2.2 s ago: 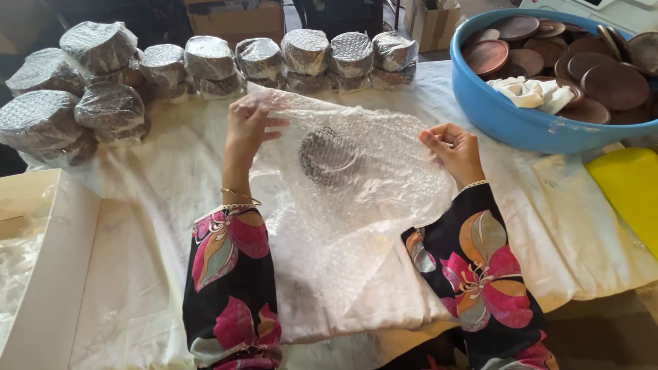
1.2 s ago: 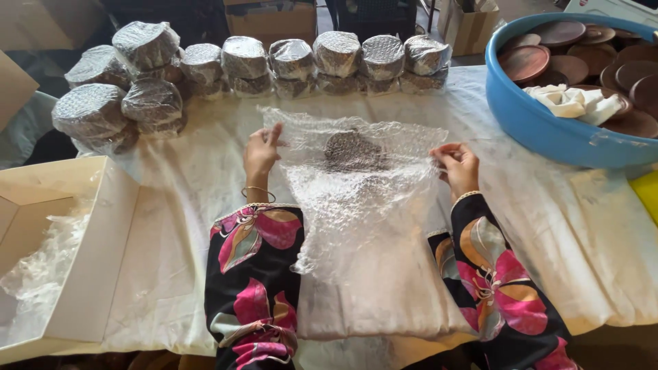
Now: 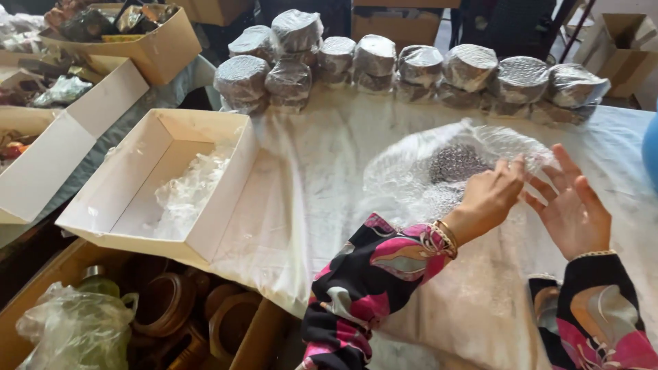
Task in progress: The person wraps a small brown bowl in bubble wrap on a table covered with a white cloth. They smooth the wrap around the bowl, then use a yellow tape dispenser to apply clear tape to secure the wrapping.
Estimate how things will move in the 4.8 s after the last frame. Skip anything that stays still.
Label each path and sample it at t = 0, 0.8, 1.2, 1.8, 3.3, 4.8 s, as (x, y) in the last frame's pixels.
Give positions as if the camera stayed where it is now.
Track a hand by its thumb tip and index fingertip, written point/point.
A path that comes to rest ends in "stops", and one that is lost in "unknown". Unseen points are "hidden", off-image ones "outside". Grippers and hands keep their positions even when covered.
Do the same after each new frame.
clear bubble wrap sheet: (447, 180) (348, 131) (334, 128) (344, 125) (449, 170) (430, 214)
small brown wooden bowl: (461, 173) (461, 173) (466, 181) (570, 206) (603, 216) (603, 216)
left hand: (517, 197)/(517, 154) (428, 108)/(379, 72) (416, 109)/(375, 70) (441, 112)/(406, 67) (486, 197)/(495, 186) (448, 283)/(446, 260)
right hand: (586, 177)/(558, 146) (474, 185)/(494, 148) (455, 208)/(483, 161) (551, 232)/(609, 196) (574, 194)/(574, 189) (459, 240)/(479, 201)

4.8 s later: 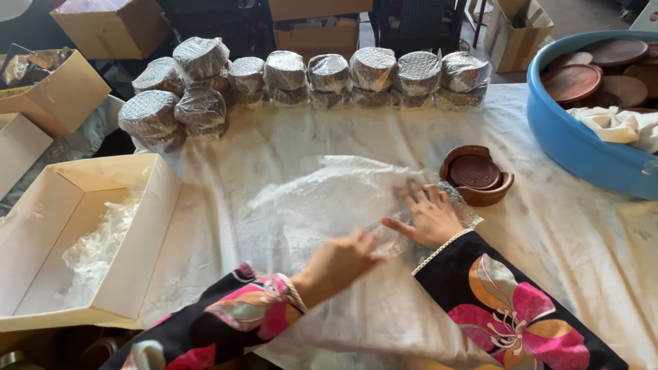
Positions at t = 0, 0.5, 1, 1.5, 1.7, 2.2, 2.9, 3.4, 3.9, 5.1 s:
clear bubble wrap sheet: (355, 206) (365, 201) (368, 200) (370, 198) (374, 197) (385, 196) (380, 202) (385, 192) stops
small brown wooden bowl: (476, 175) (476, 175) (476, 175) (472, 175) (475, 174) (485, 159) (416, 182) (413, 180) (410, 185) (415, 173)
left hand: (378, 266)/(374, 245) (345, 217)/(327, 205) (414, 222)/(395, 181) (416, 229)/(400, 181) (417, 231)/(403, 183) (430, 241)/(423, 190) (430, 222)/(415, 171) (416, 207)/(430, 192) (408, 200)/(419, 186) (404, 162)/(408, 166)
right hand: (386, 223)/(399, 184) (396, 219)/(418, 172) (423, 193)/(427, 163) (453, 197)/(475, 152) (454, 192)/(478, 157) (465, 176)/(496, 136) (413, 206)/(426, 160) (416, 211)/(424, 160) (422, 205)/(433, 151) (454, 168)/(447, 165)

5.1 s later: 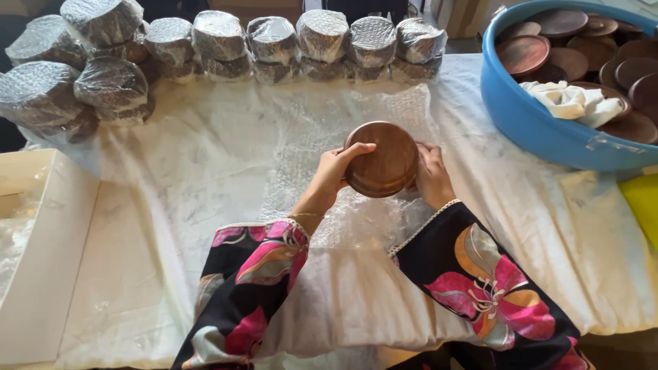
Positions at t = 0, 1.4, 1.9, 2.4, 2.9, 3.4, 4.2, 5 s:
small brown wooden bowl: (380, 159) (368, 168) (367, 173) stops
left hand: (367, 146)/(369, 150) (420, 200)/(407, 153) (418, 228)/(420, 224) (413, 219)/(431, 205) (392, 178)/(398, 155) (418, 173)/(407, 136) (351, 153)/(339, 148) (339, 148)/(327, 130)
right hand: (416, 150)/(407, 146) (416, 175)/(414, 173) (445, 157)/(427, 180) (491, 131)/(450, 144) (430, 170)/(422, 150) (408, 165)/(410, 155) (375, 196)/(375, 156) (360, 181)/(350, 162)

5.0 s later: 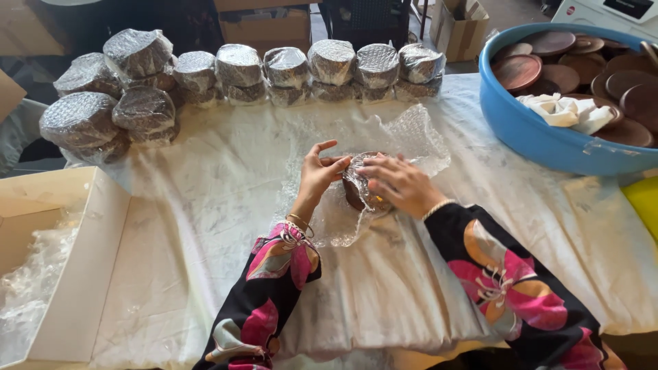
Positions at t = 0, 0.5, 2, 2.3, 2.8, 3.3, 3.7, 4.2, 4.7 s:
clear bubble wrap sheet: (360, 177) (358, 181) (361, 190) (360, 189) (358, 187) (360, 184) (357, 180) (370, 175) (380, 180)
left hand: (346, 157)/(336, 141) (342, 153)/(341, 148) (365, 166)/(344, 149) (357, 163)/(345, 151) (352, 162)/(337, 148) (304, 134)/(300, 129) (314, 130)/(299, 128) (348, 106)/(346, 106) (393, 148)/(384, 149)
right hand: (368, 187)/(357, 169) (365, 184)/(356, 158) (373, 166)/(356, 154) (370, 171)/(358, 151) (386, 169)/(375, 152) (377, 177)/(371, 163) (378, 178)/(373, 162) (379, 180)/(373, 163) (389, 157)/(389, 158)

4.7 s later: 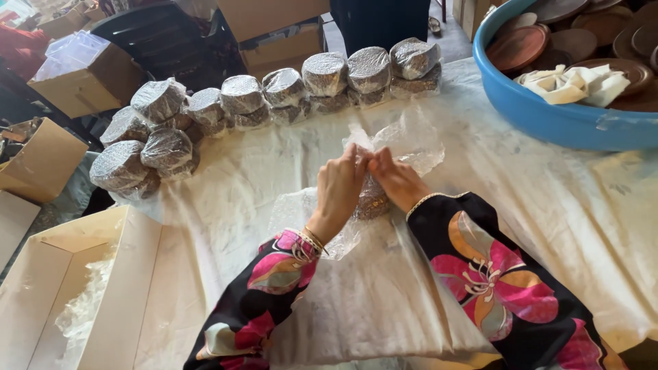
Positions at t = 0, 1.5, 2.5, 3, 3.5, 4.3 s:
small brown wooden bowl: (368, 190) (368, 190) (378, 177) (378, 195) (376, 194) (371, 195)
left hand: (367, 154)/(361, 155) (394, 195)/(395, 185) (379, 179)/(380, 154) (371, 190)/(375, 157) (368, 187)/(375, 155) (365, 186)/(363, 152)
right hand: (373, 161)/(378, 161) (395, 146)/(389, 145) (390, 174)/(383, 152) (385, 172)/(380, 153) (392, 165)/(380, 157) (378, 181)/(367, 159)

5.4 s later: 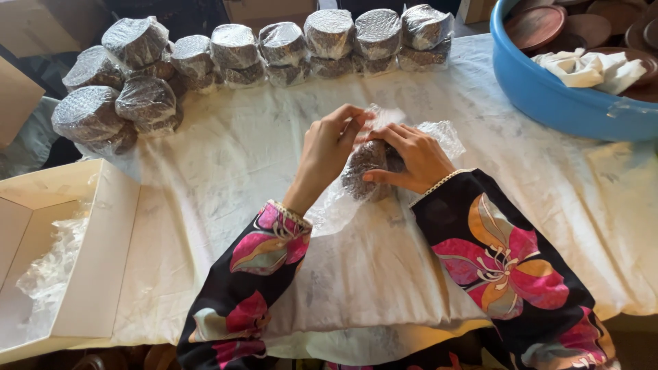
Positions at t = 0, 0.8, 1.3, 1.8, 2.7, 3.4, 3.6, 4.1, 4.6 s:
clear bubble wrap sheet: (370, 166) (378, 161) (373, 168) (374, 169) (373, 168) (370, 167) (370, 162) (386, 165) (392, 162)
left hand: (361, 118)/(365, 115) (376, 152)/(332, 85) (365, 147)/(369, 124) (365, 158)/(371, 149) (370, 155)/(352, 114) (368, 153)/(344, 120) (361, 148)/(338, 117) (369, 153)/(347, 125) (374, 152)/(351, 124)
right hand: (365, 176)/(368, 137) (378, 144)/(389, 89) (389, 141)/(387, 134) (394, 147)/(385, 140) (382, 153)/(369, 124) (383, 146)/(376, 142) (420, 103)/(414, 103) outside outside

